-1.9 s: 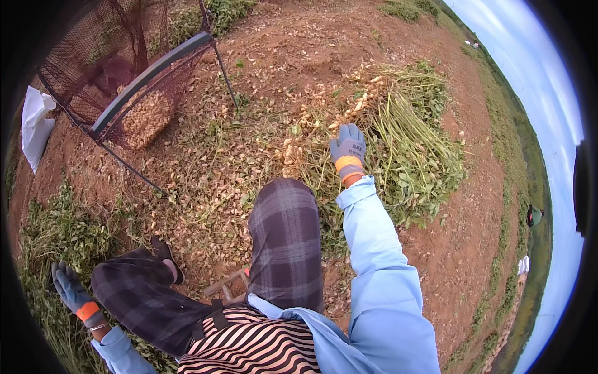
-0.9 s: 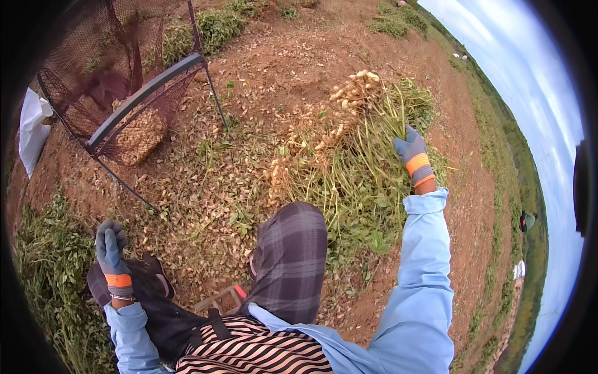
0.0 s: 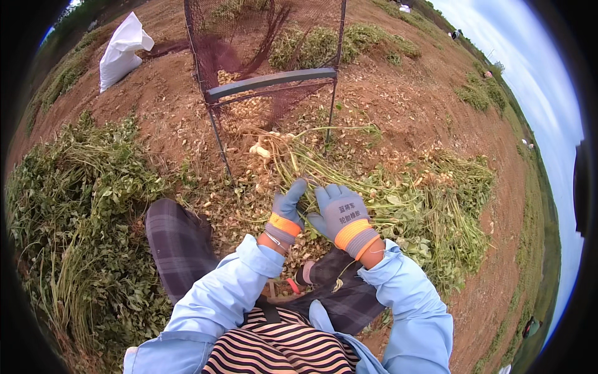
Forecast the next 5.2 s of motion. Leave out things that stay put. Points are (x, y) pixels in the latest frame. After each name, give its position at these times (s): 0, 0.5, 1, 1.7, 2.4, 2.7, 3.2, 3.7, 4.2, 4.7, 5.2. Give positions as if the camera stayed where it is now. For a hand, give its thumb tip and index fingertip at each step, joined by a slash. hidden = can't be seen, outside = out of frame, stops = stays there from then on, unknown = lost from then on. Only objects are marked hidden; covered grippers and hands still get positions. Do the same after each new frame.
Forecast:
bunch of peanut plants: (318, 173) (276, 187) (256, 199) (350, 127) (317, 121) (369, 41) (317, 68) (276, 134) (270, 187) (242, 191) (224, 204)
left hand: (301, 183)/(305, 179) (255, 188)/(257, 174) (262, 178)/(243, 167) (200, 161)/(204, 159) (203, 155)/(209, 152) (189, 169)/(196, 166) (187, 171)/(191, 169) (189, 170)/(194, 168) (234, 182)/(234, 167) (249, 202)/(242, 183) (218, 215)/(230, 189)
right hand: (315, 211)/(323, 193) (283, 154)/(286, 149) (252, 227)/(262, 210) (351, 113)/(355, 99) (311, 104)/(312, 98) (395, 1)/(381, 0) (314, 44)/(314, 41) (264, 118)/(265, 117) (261, 191)/(258, 183) (250, 215)/(258, 193) (241, 201)/(249, 181)

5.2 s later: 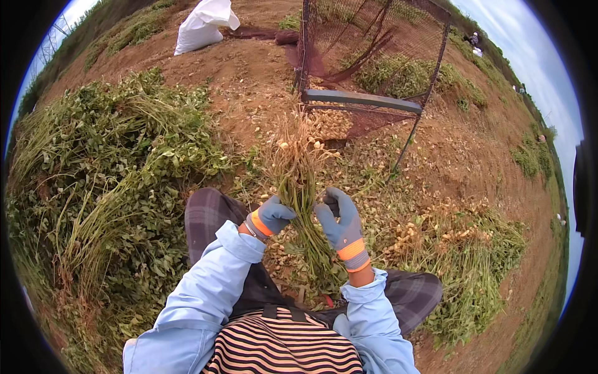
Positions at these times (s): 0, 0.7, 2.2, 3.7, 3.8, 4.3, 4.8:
bunch of peanut plants: (301, 206) (184, 115) hidden hidden hidden hidden hidden
bunch of peanut plants: hidden hidden (451, 262) (444, 259) (444, 257) (510, 254) (475, 226)
left hand: (293, 215)/(309, 193) (154, 64)/(156, 63) (273, 174)/(274, 169) (363, 233)/(362, 230) (363, 237)/(363, 234) (401, 232)/(401, 228) (436, 253)/(425, 253)
right hand: (320, 208)/(330, 191) (371, 212)/(373, 204) (456, 271)/(466, 271) (432, 260)/(451, 257) (436, 262)/(448, 259) (512, 259)/(527, 250) (481, 237)/(497, 222)

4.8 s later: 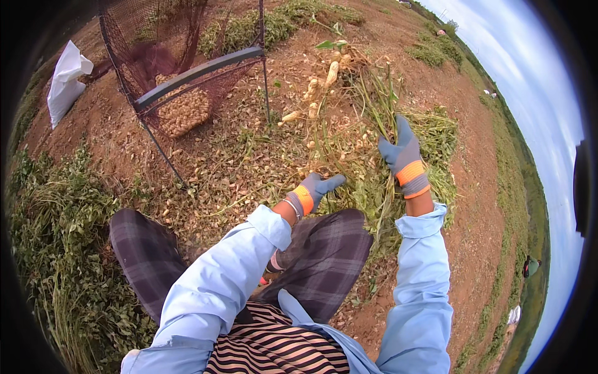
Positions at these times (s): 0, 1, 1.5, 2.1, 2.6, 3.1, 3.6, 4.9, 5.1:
bunch of peanut plants: (374, 131) (323, 135) (300, 155) (280, 171) (259, 175) (236, 170) (206, 175) (335, 56) (387, 32)
left hand: (341, 180)/(332, 184) (263, 170)/(278, 164) (239, 147)/(253, 149) (222, 162)/(236, 162) (207, 152)/(223, 155) (194, 185)/(199, 185) (200, 167)/(195, 171) (131, 176)/(133, 177) (128, 179)/(130, 180)
right hand: (380, 139)/(395, 114) (341, 142)/(353, 119) (326, 166)/(331, 137) (304, 178)/(303, 149) (269, 207)/(281, 168) (244, 191)/(254, 160) (207, 214)/(216, 175) (321, 22)/(324, 20) outside

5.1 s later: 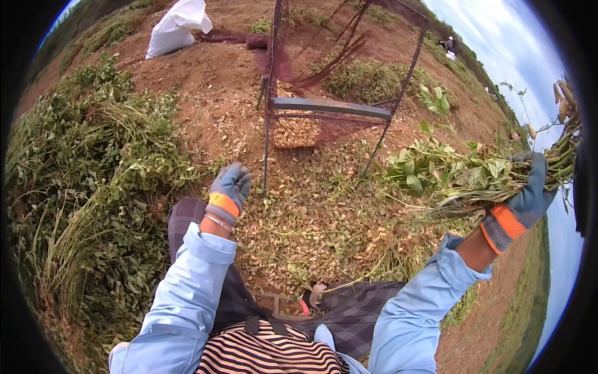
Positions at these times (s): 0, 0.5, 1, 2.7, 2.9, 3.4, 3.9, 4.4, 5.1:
bunch of peanut plants: (505, 178) (360, 157) (334, 157) (333, 230) (330, 233) (328, 236) (341, 233) (333, 230) (124, 113)
left hand: (236, 164)/(237, 165) (236, 167)/(238, 165) (239, 167)/(241, 166) (260, 158)/(259, 146) (268, 147)/(271, 137) (284, 169)/(292, 168) (282, 186)/(284, 184) (324, 229)/(314, 205) (93, 99)/(96, 84)
right hand: (534, 157)/(534, 152) (357, 129)/(366, 121) (333, 142)/(346, 133) (340, 218)/(337, 232) (338, 223)/(334, 239) (338, 221)/(333, 238) (349, 225)/(343, 242) (341, 216)/(332, 226) (344, 196)/(352, 171)

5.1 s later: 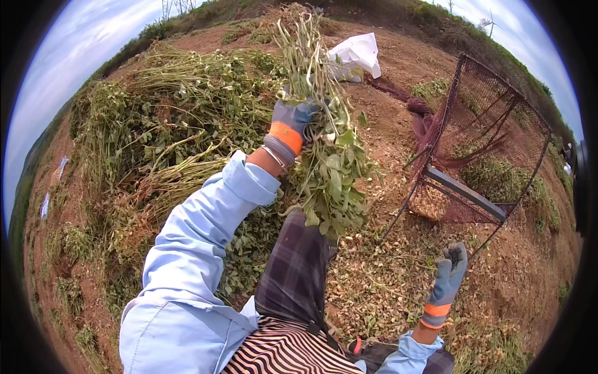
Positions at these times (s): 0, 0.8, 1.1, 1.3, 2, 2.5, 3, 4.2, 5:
bunch of peanut plants: hidden hidden hidden (437, 350) (437, 350) (437, 350) (437, 350) (433, 331) (433, 334)
left hand: (302, 91)/(300, 80) (348, 203)/(350, 193) (373, 231)/(374, 224) (376, 242)/(378, 237) (377, 247)/(380, 245) (378, 252)/(380, 250) (417, 312)/(415, 310) (435, 332)/(434, 331) (431, 323)/(432, 325)
right hand: (448, 259)/(458, 245) (485, 324)/(486, 319) (459, 363)/(460, 363) (450, 360)/(462, 363) (444, 362)/(449, 363) (460, 359)/(468, 362) (457, 357)/(465, 355) (438, 337)/(447, 338) (465, 338)/(469, 338)

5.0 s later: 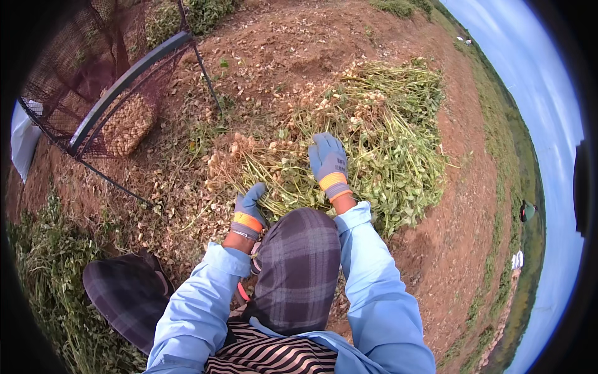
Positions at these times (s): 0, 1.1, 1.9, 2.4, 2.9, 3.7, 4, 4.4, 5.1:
bunch of peanut plants: (280, 182) (262, 190) (214, 196) (120, 189) (130, 206) (170, 197) (206, 64) (149, 137) (167, 136)
left hand: (259, 187)/(263, 183) (235, 180)/(243, 178) (145, 180)/(155, 180) (56, 202)/(63, 200) (88, 191)/(100, 188) (106, 211)/(107, 199) (92, 216)/(99, 207) (77, 228)/(80, 221) (82, 232)/(83, 225)
right hand: (312, 147)/(317, 139) (301, 176)/(307, 177) (321, 169)/(325, 168) (334, 180)/(334, 175) (148, 225)/(141, 168) (160, 207)/(160, 200) (145, 62)/(177, 25) (134, 126)/(142, 115) (145, 122)/(152, 119)

